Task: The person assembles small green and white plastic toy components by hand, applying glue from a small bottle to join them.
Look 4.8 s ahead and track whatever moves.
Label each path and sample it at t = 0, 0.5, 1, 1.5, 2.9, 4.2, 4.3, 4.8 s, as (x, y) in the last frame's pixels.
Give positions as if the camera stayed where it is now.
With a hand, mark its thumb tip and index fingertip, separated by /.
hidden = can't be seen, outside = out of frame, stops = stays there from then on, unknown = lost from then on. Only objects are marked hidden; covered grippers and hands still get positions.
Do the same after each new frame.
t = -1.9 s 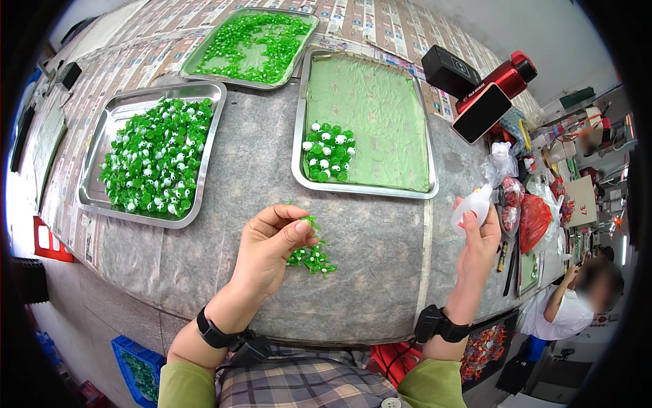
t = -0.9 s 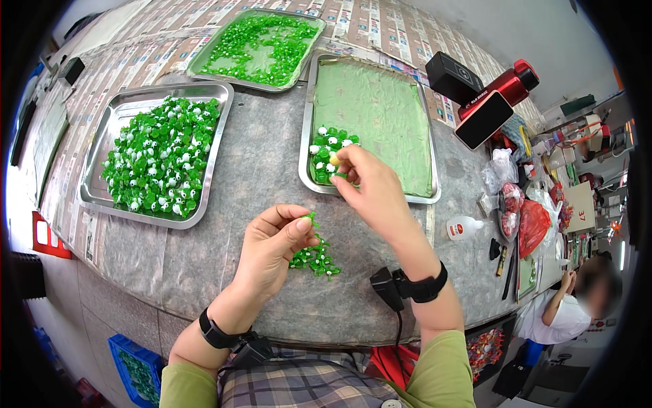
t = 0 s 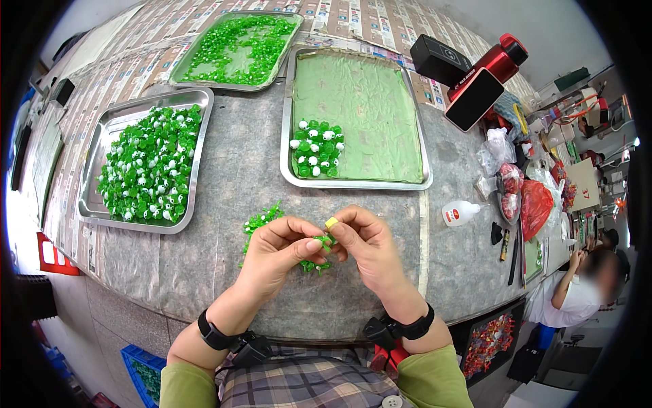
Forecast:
small green toy body: (320, 242) (315, 238) (312, 234) (315, 229) (324, 242) (325, 244) (328, 248) (326, 255)
left hand: (314, 241)/(318, 233) (310, 238)/(311, 233) (305, 233)/(309, 226) (305, 231)/(306, 223) (313, 245)/(313, 239) (320, 250)/(318, 243) (325, 253)/(320, 245) (327, 264)/(318, 251)
right hand: (337, 226)/(332, 226) (337, 229)/(326, 223) (336, 235)/(331, 217) (339, 239)/(337, 219) (336, 247)/(334, 232) (340, 240)/(328, 232) (343, 241)/(331, 234) (346, 240)/(327, 244)

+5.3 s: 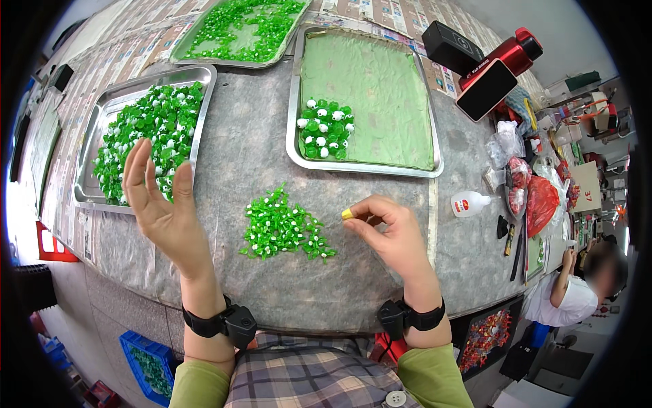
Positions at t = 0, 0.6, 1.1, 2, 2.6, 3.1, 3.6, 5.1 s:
white plastic glue bottle: (469, 203) (469, 203) (469, 203) (419, 237) (403, 233) (421, 232) (411, 234) (462, 203)
small green toy body: hidden (337, 229) (309, 211) (314, 216) (315, 216) (316, 214) (312, 212) (303, 201)
left hand: (188, 166)/(162, 151) (330, 236)/(334, 215) (306, 214)/(307, 205) (304, 215)/(308, 211) (304, 215)/(309, 213) (305, 215)/(308, 213) (305, 214)/(304, 205) (291, 203)/(296, 195)
right hand: (352, 222)/(352, 213) (345, 230)/(347, 225) (502, 209)/(511, 204) (395, 266)/(439, 215) (380, 254)/(421, 218) (400, 250)/(434, 214) (392, 252)/(427, 218) (337, 132)/(340, 108)

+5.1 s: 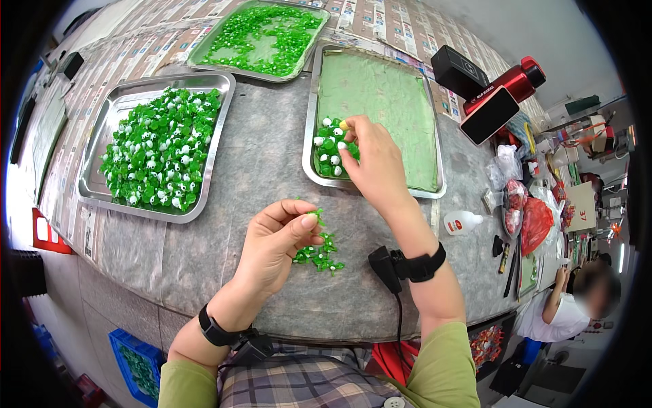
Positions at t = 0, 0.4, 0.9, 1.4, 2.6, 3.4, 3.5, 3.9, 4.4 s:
small green toy body: (318, 216) (340, 244) (337, 246) (334, 232) (335, 232) hidden hidden hidden hidden
left hand: (307, 218)/(310, 210) (335, 243)/(338, 234) (334, 246)/(330, 239) (325, 235)/(324, 226) (323, 236)/(320, 229) (282, 201)/(283, 195) (284, 201)/(285, 195) (290, 209)/(293, 201) (300, 214)/(302, 203)
right hand: (349, 151)/(354, 128) (354, 248)/(357, 209) (355, 249)/(354, 211) (357, 241)/(354, 223) (354, 235)/(346, 220) (347, 260)/(346, 246) (331, 272)/(328, 256) (367, 235)/(370, 228) (359, 241)/(363, 230)

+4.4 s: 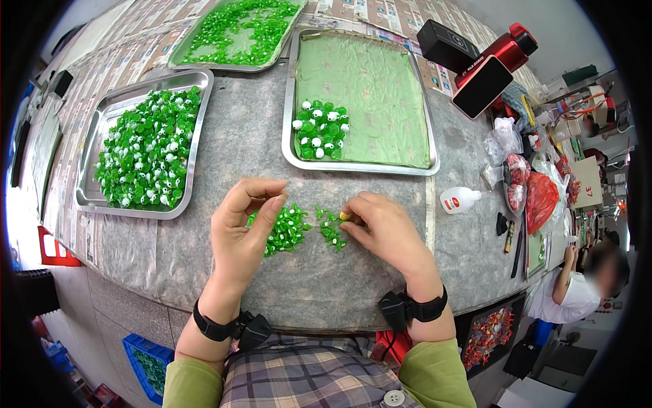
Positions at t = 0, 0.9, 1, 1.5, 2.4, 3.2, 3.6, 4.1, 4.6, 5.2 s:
white plastic glue bottle: (458, 199) (458, 199) (458, 199) (448, 211) (409, 229) (404, 229) (445, 211) (458, 198) stops
small green toy body: hidden (301, 212) (309, 215) (311, 214) (312, 213) (307, 211) (306, 209) (299, 204) (295, 199) (308, 216)
green and white toy head: hidden hidden hidden hidden hidden hidden hidden hidden (330, 130) (332, 215)
left hand: (280, 200)/(280, 188) (299, 215)/(300, 204) (304, 215)/(309, 205) (300, 215)/(304, 212) (299, 212)/(304, 214) (298, 212)/(300, 203) (296, 210)/(300, 201) (289, 205)/(294, 197) (286, 200)/(290, 194) (300, 214)/(304, 206)
right hand: (350, 225)/(353, 213) (491, 202)/(499, 194) (454, 202)/(463, 190) (443, 236)/(461, 191) (375, 254)/(422, 211) (381, 249)/(420, 211) (442, 223)/(451, 193) (457, 203)/(466, 186) (337, 136)/(335, 118) (341, 217)/(333, 200)

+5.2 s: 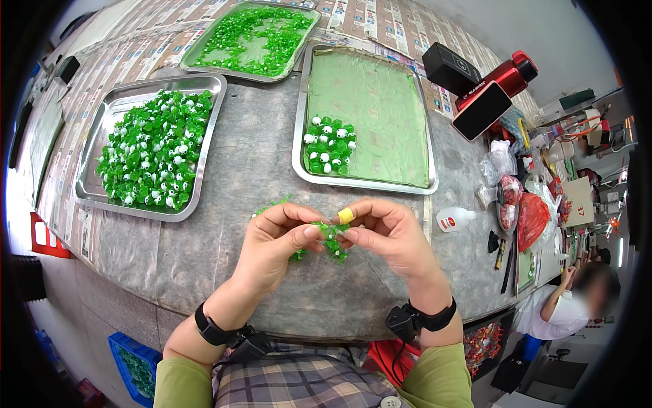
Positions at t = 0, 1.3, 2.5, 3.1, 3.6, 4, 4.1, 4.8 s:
white plastic glue bottle: (454, 218) (454, 218) (454, 218) (454, 218) (456, 217) (462, 218) (444, 234) (414, 246)
small green toy body: (320, 228) (332, 239) hidden hidden hidden hidden hidden hidden
left hand: (313, 226)/(316, 219) (326, 244)/(323, 236) (286, 206)/(294, 194) (319, 235)/(320, 223) (314, 225)/(323, 217) (311, 225)/(321, 216) (309, 224)/(316, 220) (311, 224)/(315, 222)
right hand: (350, 231)/(344, 215) (350, 243)/(344, 224) (329, 224)/(341, 216) (423, 218)/(427, 213) (447, 222)/(458, 206) (463, 239)/(470, 203) (448, 254)/(460, 213) (392, 265)/(427, 230)

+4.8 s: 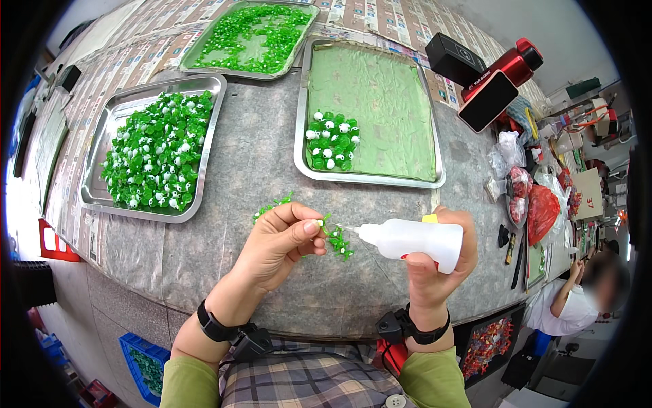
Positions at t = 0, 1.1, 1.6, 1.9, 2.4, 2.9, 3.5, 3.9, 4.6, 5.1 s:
white plastic glue bottle: (417, 243) (414, 241) (470, 209) stops
small green toy body: (323, 222) (321, 221) (316, 214) (316, 213) (316, 212) (333, 230) (323, 220) (326, 224) (328, 226) (332, 234)
green and white toy head: hidden (354, 122) (354, 122) (354, 122) (344, 120) (351, 213) (342, 227) (339, 226) (342, 226) (344, 233)
left hand: (312, 221)/(316, 220) (312, 221)/(315, 212) (304, 213)/(309, 205) (306, 213)/(310, 204) (305, 212)/(309, 204) (321, 226)/(325, 220) (312, 220)/(316, 213) (319, 225)/(321, 218) (321, 229)/(323, 220) (328, 239)/(326, 231)
right hand: (394, 264)/(431, 226) (399, 258)/(432, 224) (466, 210)/(475, 195) (495, 200)/(514, 190) (350, 126)/(347, 111) (359, 214)/(345, 195) (348, 231)/(343, 213) (344, 235)/(343, 215) (347, 233)/(346, 217) (349, 234)/(338, 218)

